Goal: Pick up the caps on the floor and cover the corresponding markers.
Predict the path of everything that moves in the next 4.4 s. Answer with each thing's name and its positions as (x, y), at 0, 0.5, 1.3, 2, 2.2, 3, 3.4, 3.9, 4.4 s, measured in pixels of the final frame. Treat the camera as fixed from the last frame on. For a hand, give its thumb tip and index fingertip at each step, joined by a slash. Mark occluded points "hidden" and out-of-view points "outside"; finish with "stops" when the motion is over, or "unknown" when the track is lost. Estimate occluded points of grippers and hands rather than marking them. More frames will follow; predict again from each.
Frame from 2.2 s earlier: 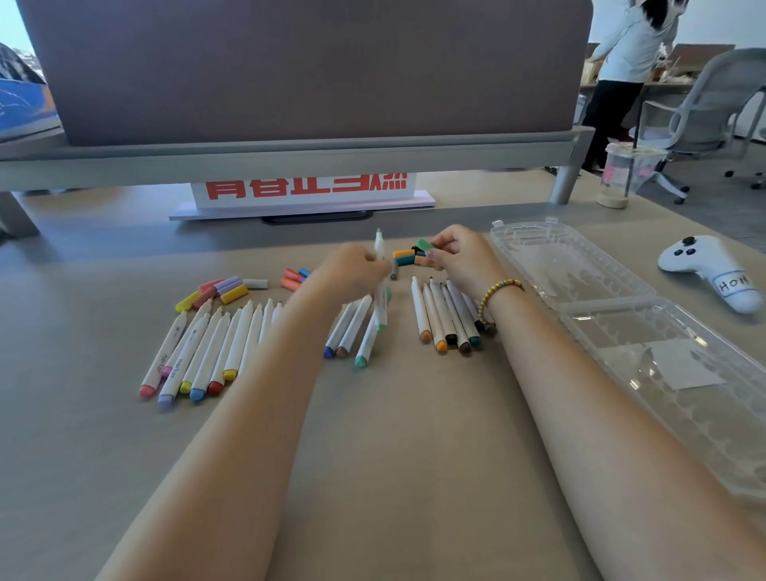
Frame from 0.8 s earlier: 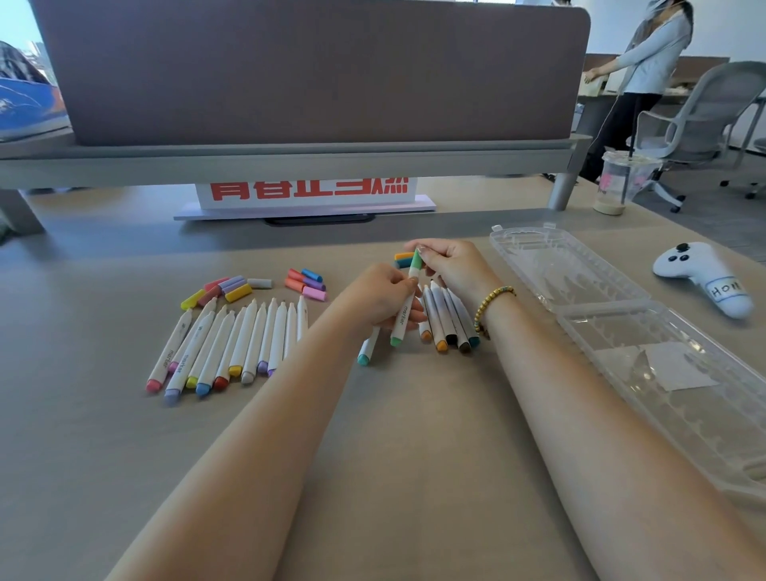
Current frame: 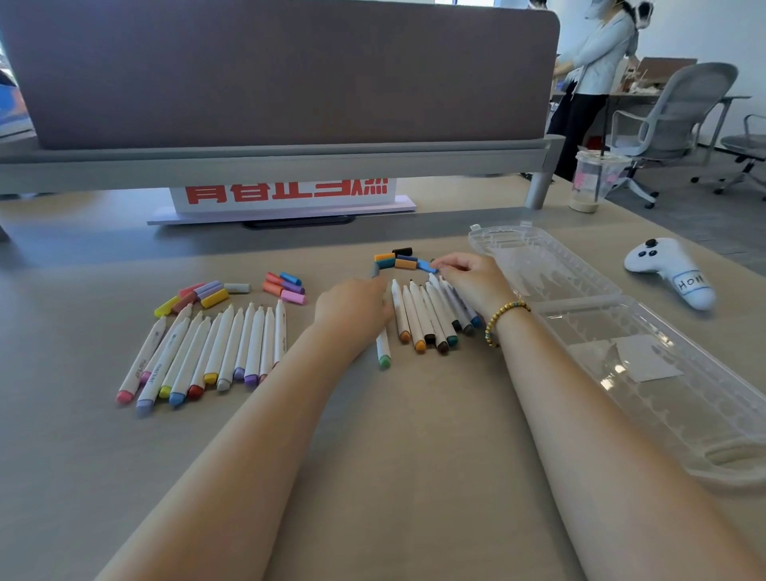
white marker with gray end: (460, 304) (460, 304) (448, 285) (426, 275) (426, 276) (436, 273) (462, 285) (471, 319) (471, 319)
gray cap: (375, 271) hidden hidden (375, 263) (384, 268) (401, 262) (442, 279) (437, 283) (437, 283)
white marker with light blue end: (467, 307) (467, 307) (467, 307) (467, 307) (467, 307) (467, 307) (467, 307) (467, 307) (453, 277)
left hand: (383, 291)/(378, 283) (413, 293)/(414, 283) (377, 262)/(363, 266) (363, 256)/(376, 262) (372, 260)/(382, 266) (393, 251)/(403, 254) (378, 263)/(383, 249) (375, 273)/(386, 262) (383, 252)/(391, 242)
right hand: (444, 262)/(428, 260) (466, 284)/(459, 285) (460, 287)/(467, 282) (450, 270)/(435, 268) (447, 271)/(431, 269) (446, 266)/(432, 269) (473, 281)/(480, 295) (505, 278)/(478, 269) (454, 276)/(469, 300)

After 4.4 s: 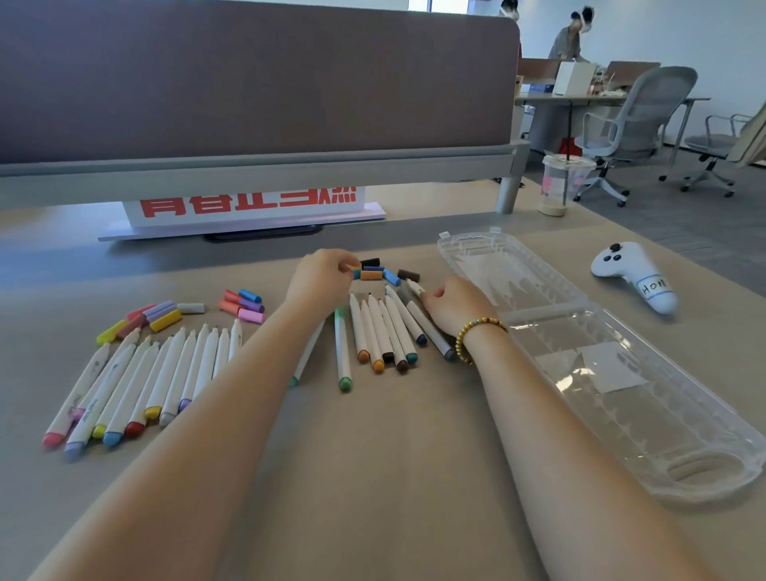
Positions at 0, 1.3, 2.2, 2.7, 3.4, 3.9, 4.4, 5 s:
white marker with light blue end: (418, 290) (397, 290) (402, 288) (407, 277) (391, 293) (395, 291) (416, 283) (431, 312)
light blue cap: (391, 277) (351, 273) (351, 287) (352, 282) (346, 275) (371, 280) (392, 268) (416, 294)
left hand: (347, 265)/(355, 254) (340, 275)/(352, 268) (348, 280)/(352, 283) (355, 274)/(358, 274) (336, 263)/(342, 263) (356, 268)/(364, 265) (349, 275)/(355, 269) (361, 304)/(344, 320)
right hand: (421, 288)/(436, 312) (410, 290)/(401, 292) (422, 285)/(411, 281) (427, 277)/(418, 273) (411, 288)/(400, 288) (411, 285)/(401, 285) (431, 281)/(423, 284) (441, 306)/(452, 324)

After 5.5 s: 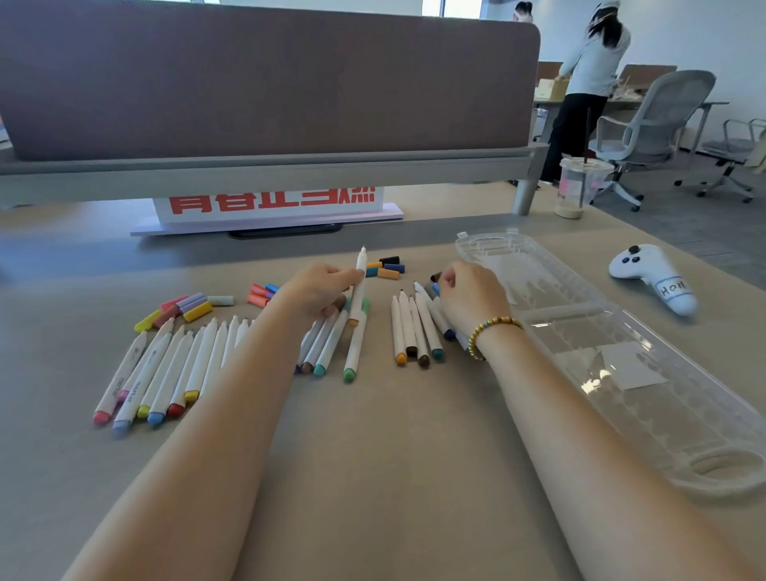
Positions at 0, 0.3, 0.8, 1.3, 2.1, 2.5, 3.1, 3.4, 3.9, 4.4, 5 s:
white marker with orange end: (358, 287) (347, 281) (340, 286) (344, 278) (385, 305) (381, 302) (380, 306) (379, 332) (347, 335) stops
orange cap: (389, 274) (389, 274) (386, 273) (408, 247) (423, 262) (411, 266) (397, 262) hidden hidden hidden hidden
white marker with yellow-orange end: (397, 331) (397, 331) (397, 331) (397, 331) (397, 331) (397, 331) (397, 331) (397, 331) (403, 337) (379, 325) (367, 319)
left hand: (363, 269)/(357, 290) (352, 264)/(356, 284) (347, 273)/(352, 288) (354, 264)/(359, 279) (399, 287)/(410, 295) (396, 283)/(407, 300) (392, 275)/(396, 297) (381, 296)/(364, 282) (400, 299)/(392, 296) (393, 311)/(379, 315) (378, 303)/(363, 310)
right hand: (447, 273)/(443, 283) (391, 249)/(382, 250) (385, 254)/(383, 257) (411, 243)/(408, 245) (434, 248)/(417, 251) (419, 250)/(401, 256) (412, 254)/(396, 248) (432, 251)/(416, 244) (435, 251)/(421, 246) (397, 245)/(386, 243) (374, 253)/(376, 249)

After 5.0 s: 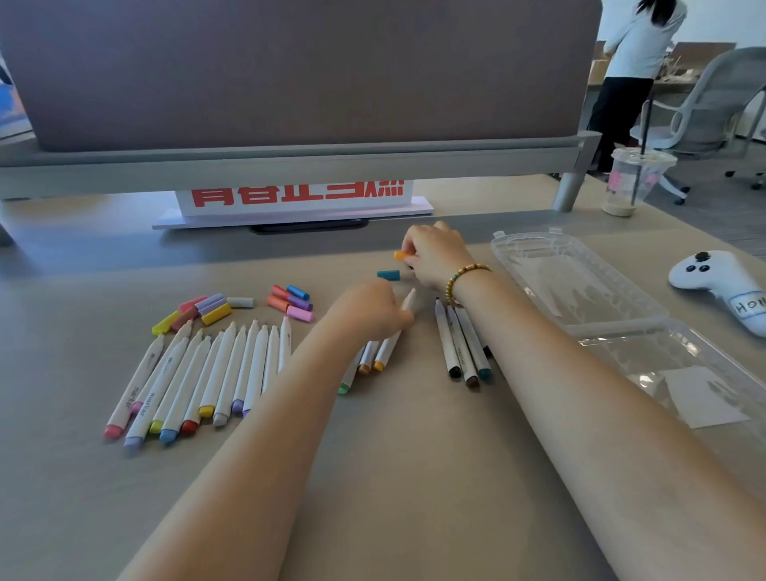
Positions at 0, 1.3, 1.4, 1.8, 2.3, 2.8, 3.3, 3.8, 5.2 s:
white marker with yellow-orange end: (395, 329) (430, 321) (430, 324) (419, 324) (409, 356) (433, 363) stops
yellow-orange cap: (403, 255) (451, 268) (448, 267) (436, 273) (415, 299) (419, 300) (419, 300) (419, 300) hidden
white marker with teal end: (473, 343) (473, 343) (473, 343) (473, 343) (473, 343) (475, 345) (463, 314) (470, 275) (453, 288)
teal cap: (388, 276) (388, 276) (388, 276) (388, 276) (388, 276) (388, 276) (405, 275) (425, 279) (428, 274)
left hand: (407, 310)/(390, 318) (440, 290)/(446, 305) (437, 289)/(446, 307) (421, 288)/(432, 312) (410, 312)/(399, 291) (379, 279)/(388, 259) (399, 269)/(391, 262) (418, 276)/(424, 270) (415, 263)/(422, 260)
right hand: (402, 253)/(404, 249) (457, 256)/(442, 262) (458, 255)/(442, 260) (448, 262)/(432, 269) (465, 290)/(462, 295) (452, 304)/(464, 301) (461, 301)/(474, 308) (475, 273)/(470, 276) (459, 281)/(452, 299)

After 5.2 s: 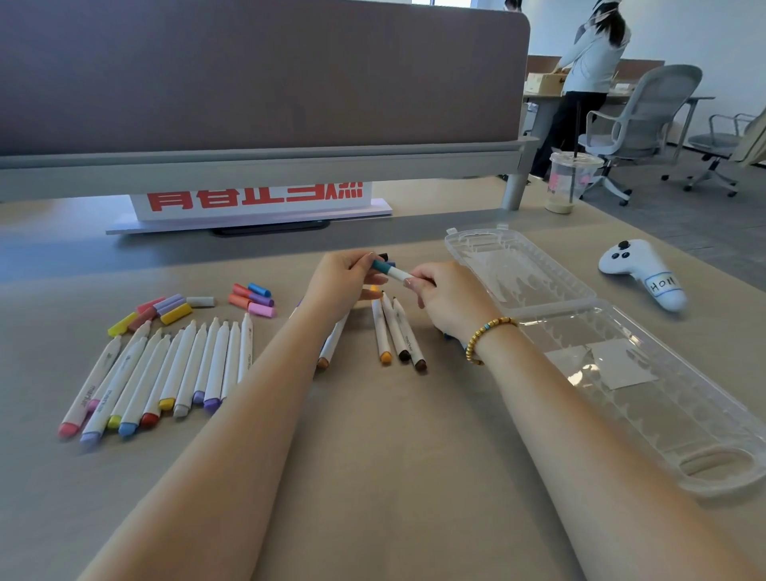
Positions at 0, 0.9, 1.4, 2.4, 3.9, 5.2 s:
white marker with teal end: (403, 277) (427, 334) stops
teal cap: (382, 266) (405, 297) stops
white marker with black end: (394, 327) (397, 337) (365, 291) (356, 281) (389, 295) (363, 336)
black cap: (376, 258) (376, 258) (376, 258) (392, 238) (401, 259) hidden
white marker with dark brown end: (408, 334) (408, 334) (408, 334) (408, 334) (408, 334) (388, 331)
left hand: (371, 257)/(378, 255) (392, 299)/(376, 318) (372, 275)/(360, 294) (371, 270)/(364, 288) (398, 277)/(400, 298) (396, 306)/(378, 314)
right hand: (410, 272)/(405, 289) (452, 271)/(457, 292) (421, 238)/(413, 247) (395, 232)/(390, 234) (415, 244)/(399, 238) (446, 262)/(432, 260)

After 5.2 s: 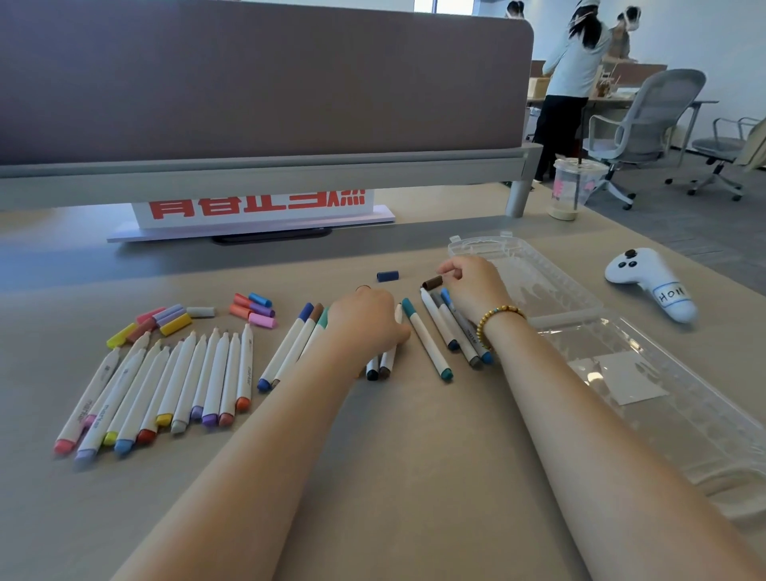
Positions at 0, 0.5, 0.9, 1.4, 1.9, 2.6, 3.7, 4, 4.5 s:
white marker with dark brown end: (390, 344) (390, 311) (392, 303) (402, 304) (399, 306) (389, 306) (392, 350) stops
dark brown cap: (432, 283) (427, 285) (425, 273) (437, 258) (430, 262) (415, 270) (383, 310) stops
white marker with navy end: (439, 319) (439, 319) (439, 319) (439, 319) (439, 319) (439, 319) (422, 303) (421, 299) (429, 282)
left hand: (398, 317)/(381, 325) (398, 290)/(391, 303) (399, 281)/(396, 298) (412, 291)/(419, 297) (413, 294)/(420, 298) (407, 285)/(413, 296) (370, 278)/(381, 257) (386, 273)/(378, 264) (370, 284)/(376, 278)
right hand: (450, 272)/(436, 269) (432, 277)/(432, 283) (428, 268)/(432, 279) (450, 245)/(426, 249) (443, 244)/(418, 251) (424, 252)/(401, 261) (420, 296)/(439, 295) (422, 295)/(439, 291) (437, 287)/(450, 287)

